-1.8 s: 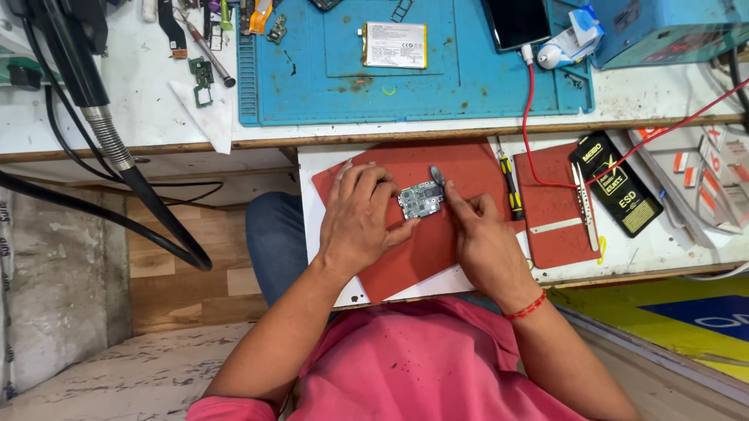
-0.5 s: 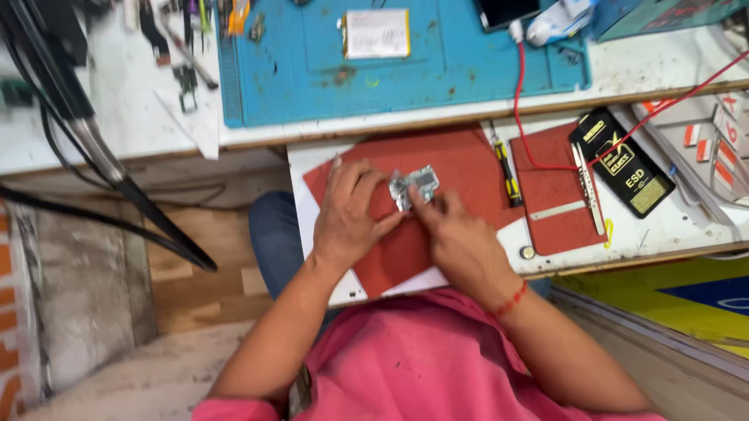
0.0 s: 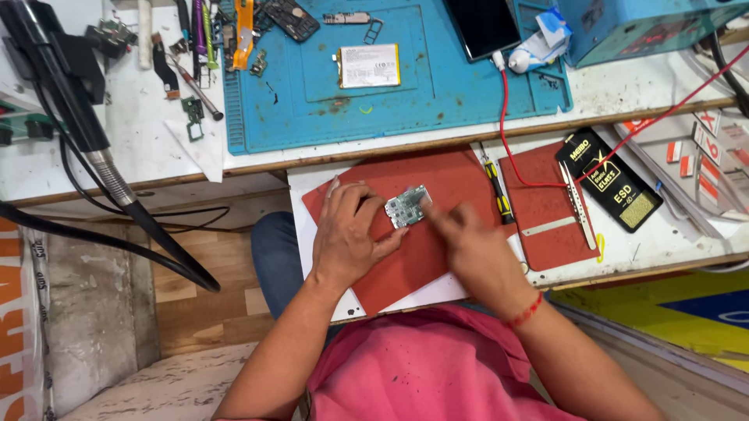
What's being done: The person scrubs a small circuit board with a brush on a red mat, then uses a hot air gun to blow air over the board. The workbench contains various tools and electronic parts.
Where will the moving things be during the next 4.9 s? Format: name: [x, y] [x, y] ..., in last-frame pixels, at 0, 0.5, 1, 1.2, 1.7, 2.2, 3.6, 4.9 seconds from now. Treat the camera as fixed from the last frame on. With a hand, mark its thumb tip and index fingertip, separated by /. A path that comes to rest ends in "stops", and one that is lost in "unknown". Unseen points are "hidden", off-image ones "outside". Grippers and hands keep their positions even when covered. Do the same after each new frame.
teal and purple toothbrush: [423, 203] [420, 198] [409, 215] [402, 224] [402, 222] [470, 200] [501, 201] [501, 201]
black hot air gun with hose: [68, 99] [68, 99] [68, 99] [68, 99] [68, 99] [68, 99] [306, 262] [334, 265]
left hand: [400, 234]/[381, 204] [401, 234]/[382, 206] [400, 235]/[382, 204] [402, 234]/[383, 204] [400, 235]/[382, 203] [239, 183]/[185, 176] [340, 252]/[344, 223] [367, 250]/[360, 227]
right hand: [455, 243]/[423, 203] [445, 242]/[418, 205] [444, 242]/[415, 206] [449, 245]/[418, 211] [444, 243]/[418, 208] [478, 223]/[475, 200] [381, 261]/[386, 228] [434, 212]/[422, 179]

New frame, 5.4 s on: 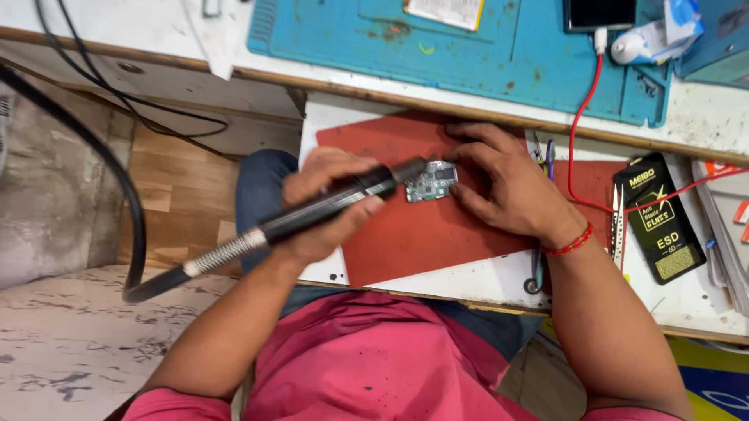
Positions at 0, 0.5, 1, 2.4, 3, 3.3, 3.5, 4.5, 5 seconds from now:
black hot air gun with hose: [330, 205] [323, 210] [326, 204] [325, 202] [342, 230] [324, 208] [339, 226] [335, 215] [327, 210]
left hand: [380, 216]/[372, 180] [377, 211]/[367, 178] [377, 208]/[369, 176] [379, 209]/[366, 172] [386, 233]/[378, 198] [380, 217]/[370, 182] [387, 231]/[378, 193] [380, 221]/[376, 189] [381, 217]/[370, 183]

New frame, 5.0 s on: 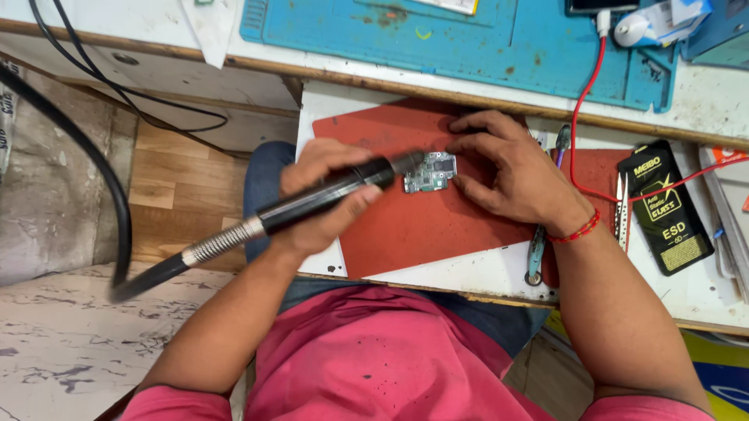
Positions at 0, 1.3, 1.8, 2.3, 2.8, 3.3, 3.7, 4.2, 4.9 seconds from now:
black hot air gun with hose: [326, 195] [332, 213] [329, 214] [322, 203] [333, 211] [331, 222] [322, 208] [330, 223] [321, 213]
left hand: [382, 203]/[371, 167] [380, 211]/[370, 178] [381, 223]/[375, 189] [380, 213]/[370, 178] [380, 210]/[368, 174] [379, 223]/[372, 184] [374, 211]/[364, 171] [378, 226]/[372, 187] [370, 215]/[364, 184]
right hand: [459, 178]/[448, 145] [460, 178]/[449, 145] [460, 178]/[449, 147] [459, 179]/[448, 147] [461, 182]/[452, 153] [459, 187]/[446, 153] [457, 185]/[446, 152] [458, 189]/[445, 155] [453, 195]/[442, 151]

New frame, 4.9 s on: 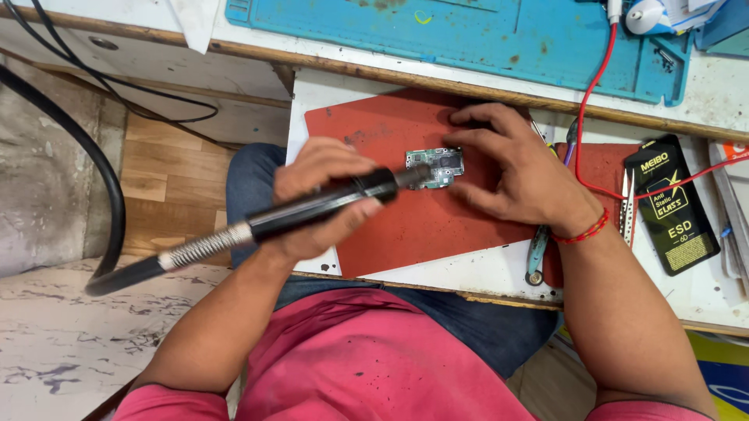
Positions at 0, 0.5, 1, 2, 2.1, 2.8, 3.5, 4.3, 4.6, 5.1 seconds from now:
black hot air gun with hose: [323, 205] [305, 189] [318, 204] [334, 216] [322, 196] [308, 213] [330, 226] [305, 201] [313, 204] [329, 216]
left hand: [374, 207]/[368, 176] [361, 188]/[353, 163] [370, 198]/[362, 169] [385, 220]/[376, 175] [383, 214]/[373, 169] [364, 212]/[358, 182] [380, 233]/[372, 189] [364, 208]/[355, 174] [365, 202]/[354, 173] [376, 211]/[367, 179]

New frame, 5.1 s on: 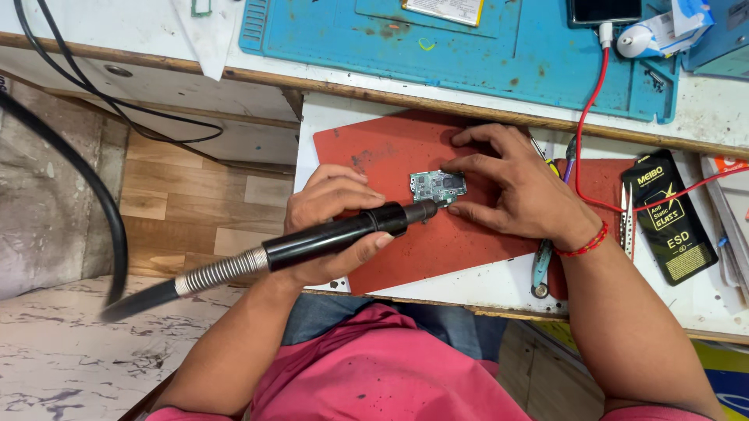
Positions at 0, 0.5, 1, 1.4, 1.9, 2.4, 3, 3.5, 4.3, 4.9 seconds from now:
small green circuit board: [438, 187] [437, 190] [431, 184] [427, 186] [432, 189] [423, 186] [423, 184] [428, 196] [419, 194] [417, 195]
black hot air gun with hose: [335, 235] [322, 234] [310, 230] [310, 238] [313, 234] [316, 247] [313, 242] [320, 236] [328, 254] [311, 235]
left hand: [380, 230]/[371, 199] [370, 237]/[360, 203] [362, 235]/[348, 199] [366, 241]/[352, 205] [367, 235]/[352, 199] [367, 243]/[352, 203] [373, 246]/[359, 207] [376, 245]/[363, 205] [376, 254]/[362, 210] [371, 241]/[355, 199]
right hand: [457, 212]/[448, 168] [461, 207]/[447, 167] [462, 193]/[447, 161] [460, 193]/[445, 161] [455, 195]/[446, 164] [458, 196]/[444, 163] [458, 195]/[447, 163] [457, 200]/[444, 170] [451, 203]/[439, 172] [447, 204]/[436, 172]

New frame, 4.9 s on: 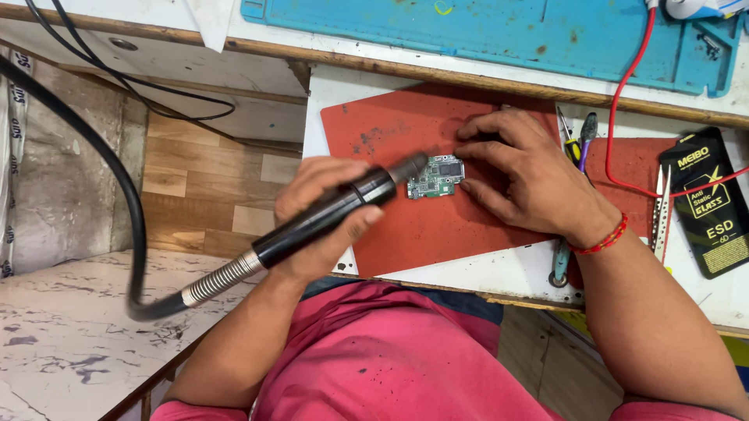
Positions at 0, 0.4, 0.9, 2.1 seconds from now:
black hot air gun with hose: [324, 218] [331, 238] [329, 227] [318, 220]
left hand: [387, 225]/[371, 180] [388, 240]/[375, 196] [386, 236]/[372, 194] [380, 225]/[363, 184]

